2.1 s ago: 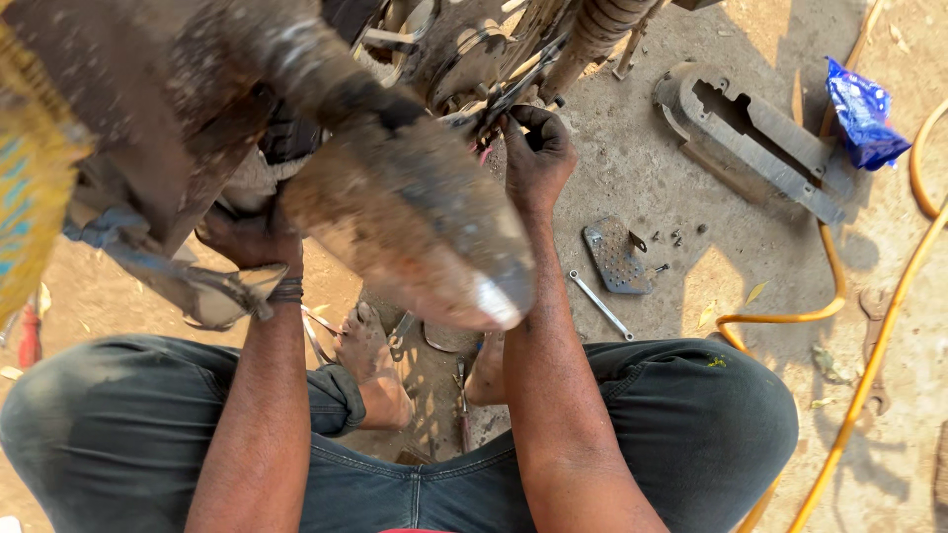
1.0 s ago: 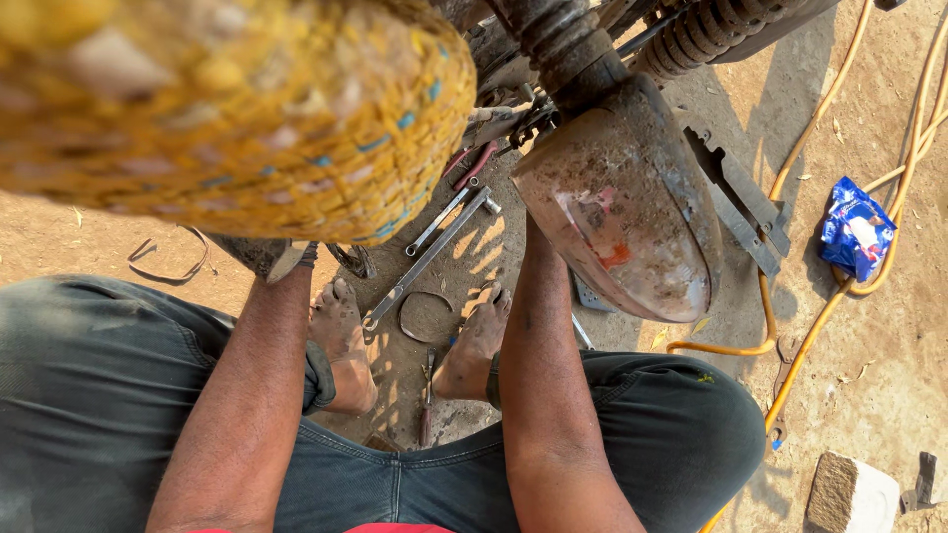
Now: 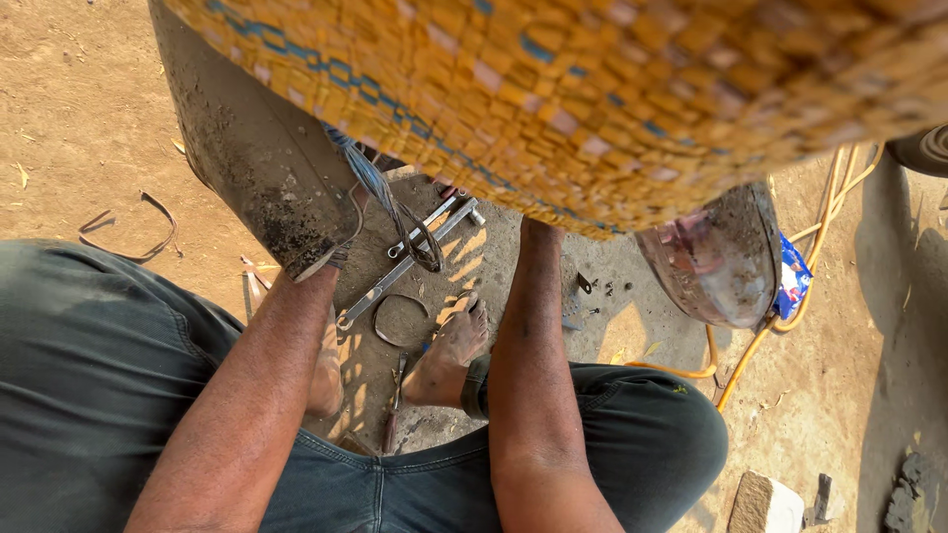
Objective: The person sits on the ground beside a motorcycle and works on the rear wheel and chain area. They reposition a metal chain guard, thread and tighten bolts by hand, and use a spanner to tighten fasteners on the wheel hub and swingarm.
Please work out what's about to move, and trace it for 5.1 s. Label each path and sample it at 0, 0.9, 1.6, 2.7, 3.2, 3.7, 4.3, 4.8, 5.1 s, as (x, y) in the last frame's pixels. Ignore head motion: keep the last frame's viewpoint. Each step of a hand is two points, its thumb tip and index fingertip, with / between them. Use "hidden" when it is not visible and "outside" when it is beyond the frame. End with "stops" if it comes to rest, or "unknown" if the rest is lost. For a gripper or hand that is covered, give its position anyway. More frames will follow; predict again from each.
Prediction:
right hand: (554, 123)/(558, 122) (536, 153)/(532, 158) (537, 148)/(532, 158) (533, 154)/(542, 158) (532, 152)/(538, 158) (535, 153)/(542, 154) (541, 151)/(532, 163) (519, 179)/(514, 179) (526, 167)/(525, 158)

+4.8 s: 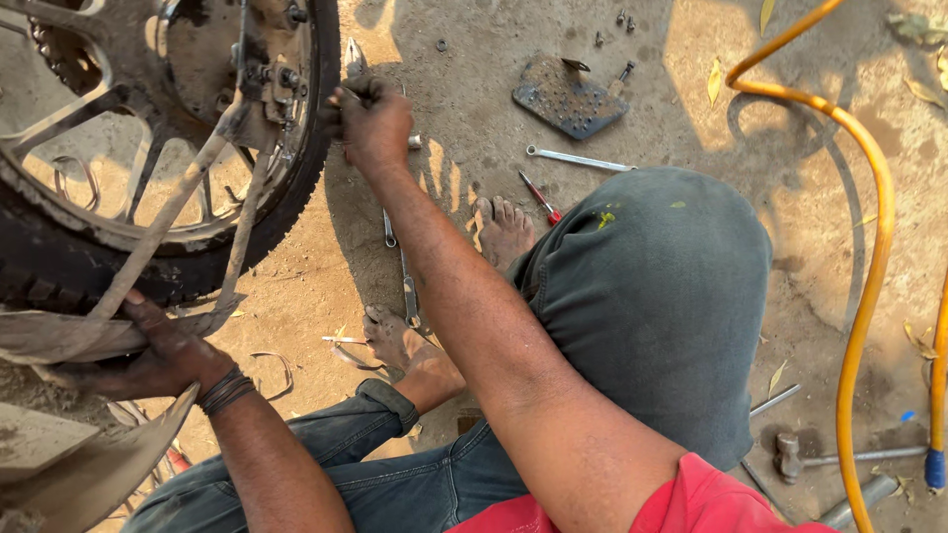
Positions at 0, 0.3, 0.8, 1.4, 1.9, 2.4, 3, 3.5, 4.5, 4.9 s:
small steel bolt: hidden (308, 90) (298, 85) (298, 83) (298, 81) (334, 80) (328, 98) (294, 91) (281, 90) (283, 87)
left hand: (129, 300)/(23, 367) (123, 307)/(32, 365) (116, 314)/(16, 372) (124, 317)/(41, 376) (125, 309)/(44, 373) (110, 317)/(28, 374) (28, 353)/outside (14, 352)/outside (33, 340)/outside (31, 343)/outside
right hand: (339, 87)/(338, 90) (309, 82)/(306, 71) (294, 92)/(304, 78) (298, 97)/(308, 90) (298, 96)/(307, 89) (325, 88)/(340, 81) (316, 105)/(324, 92) (287, 114)/(296, 98) (281, 81)/(278, 109) (277, 67)/(277, 103)

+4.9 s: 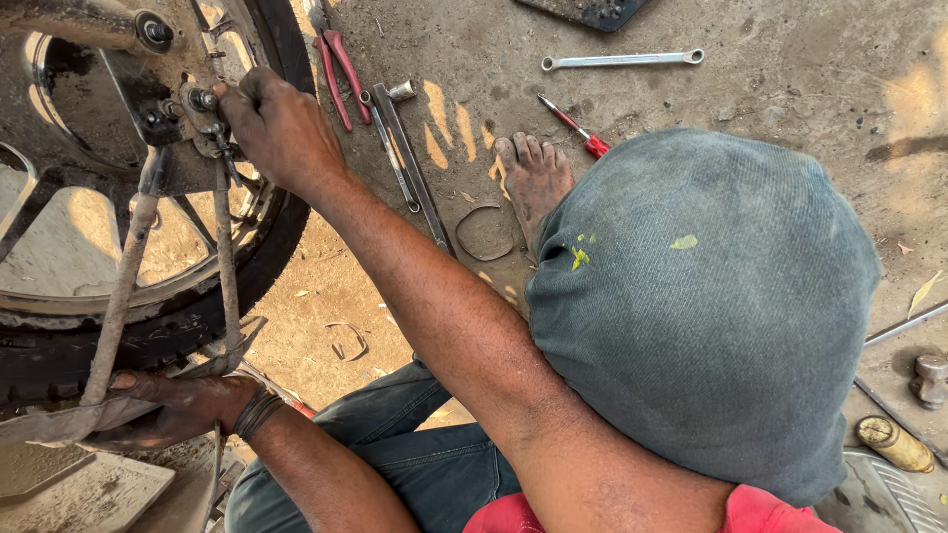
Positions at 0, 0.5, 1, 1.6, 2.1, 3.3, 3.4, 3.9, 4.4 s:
silver double-ended ring spanner: (622, 59) (622, 59) (622, 59) (622, 59) (622, 59) (622, 59) (622, 59) (620, 53) outside
left hand: (124, 384)/(84, 431) (125, 389)/(80, 437) (123, 384)/(87, 431) (143, 412)/(125, 417) (419, 271)/(396, 249) (448, 246)/(423, 227) (437, 247)/(412, 229) (426, 252)/(391, 226) (438, 256)/(413, 236)
right hand: (205, 73)/(231, 106) (221, 84)/(239, 98) (216, 86)/(234, 93) (271, 71)/(285, 95) (403, 114)/(425, 131) (624, 23)/outside outside (627, 68)/(627, 43) outside

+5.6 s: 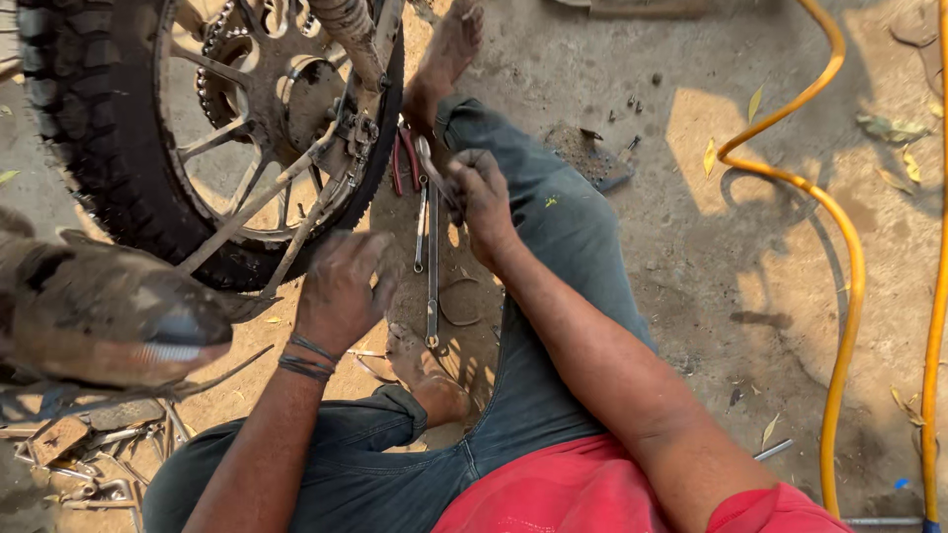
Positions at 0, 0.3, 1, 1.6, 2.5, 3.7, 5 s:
silver double-ended ring spanner: (441, 184) (420, 167) (413, 202) (401, 165) (382, 188) (371, 207) (397, 183)
left hand: (393, 272)/(387, 237) (336, 177)/(312, 146) (354, 202)/(324, 178) (333, 186)/(336, 184) (330, 190)/(332, 195) stops
right hand: (453, 155)/(444, 158) (417, 155)/(424, 185) (392, 152)/(391, 175) (376, 151)/(386, 169) (379, 149)/(372, 162) (379, 153)/(367, 184) (376, 148)/(374, 155)

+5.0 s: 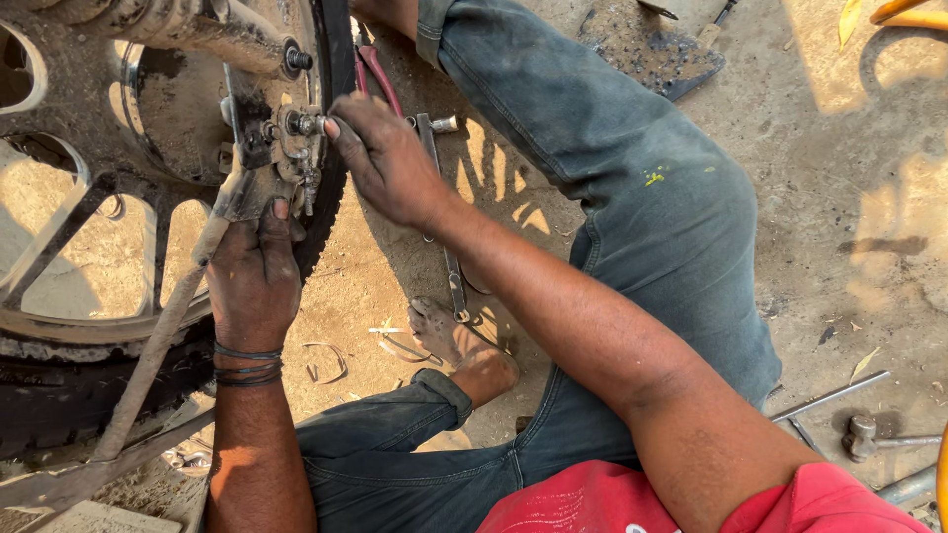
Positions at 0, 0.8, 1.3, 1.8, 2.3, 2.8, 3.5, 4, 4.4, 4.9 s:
silver double-ended ring spanner: (373, 166) (382, 133) (373, 93) (368, 139) (383, 122) (345, 213) (341, 215) (361, 204) (381, 127) (341, 220)
left hand: (279, 210)/(283, 201) (278, 208)/(284, 208) (281, 213)/(280, 205) (279, 205)/(282, 200) (282, 211)/(282, 202) (276, 202)/(281, 198) (276, 203)/(279, 196) (277, 207)/(286, 207) (283, 213)/(292, 225) (281, 209)/(285, 209)
right hand: (326, 123)/(328, 122) (325, 124)/(334, 112) (328, 128)/(331, 109) (322, 118)/(359, 147) (323, 128)/(352, 139) (331, 138)/(330, 197) (345, 131)/(336, 162) (334, 130)/(356, 182) (328, 129)/(351, 143) (317, 123)/(305, 175)

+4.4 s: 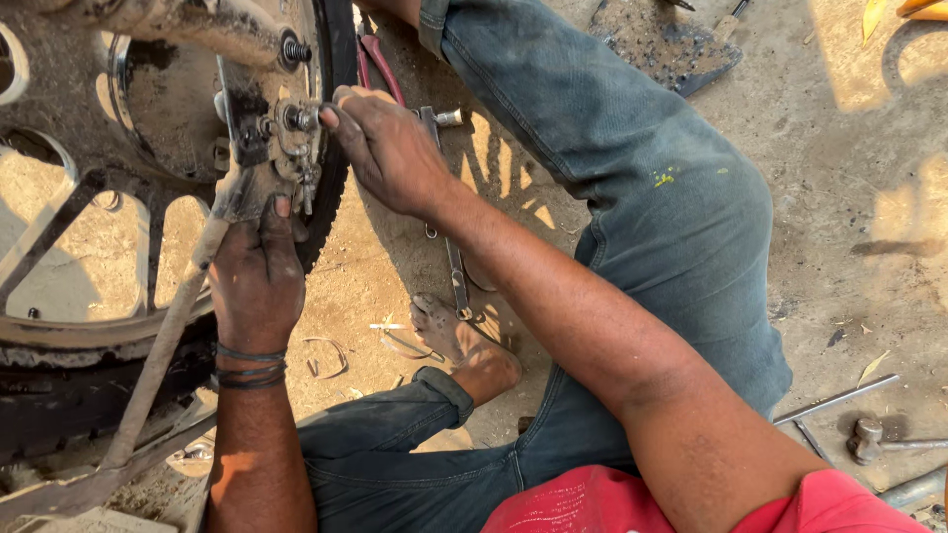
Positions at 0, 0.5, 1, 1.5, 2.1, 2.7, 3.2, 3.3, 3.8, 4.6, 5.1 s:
silver double-ended ring spanner: (382, 118) (341, 215) (373, 98) (346, 207) (381, 77) (392, 124) (374, 188) (378, 187) (372, 99) (358, 190) (377, 137)
small steel bolt: (311, 118) (306, 112) (310, 114) (311, 116) hidden hidden hidden hidden (327, 97) (321, 92) (327, 100)
left hand: (280, 207)/(290, 220) (278, 203)/(282, 203) (286, 209)/(295, 221) (286, 207)/(289, 217) (331, 226)/(267, 203) (336, 186)/(281, 157) (338, 195)/(293, 170) (338, 208)/(295, 184) (311, 226)/(287, 200) (308, 221)/(291, 227) (307, 237)/(280, 206)
right hand: (328, 120)/(351, 135) (316, 114)/(304, 168) (324, 115)/(345, 102) (342, 115)/(311, 127) (331, 107)/(343, 79) (368, 107)/(404, 115) (358, 72)/(345, 127) (369, 79)/(362, 133) (340, 100)/(363, 107) (369, 113)/(349, 179) (338, 100)/(354, 123)

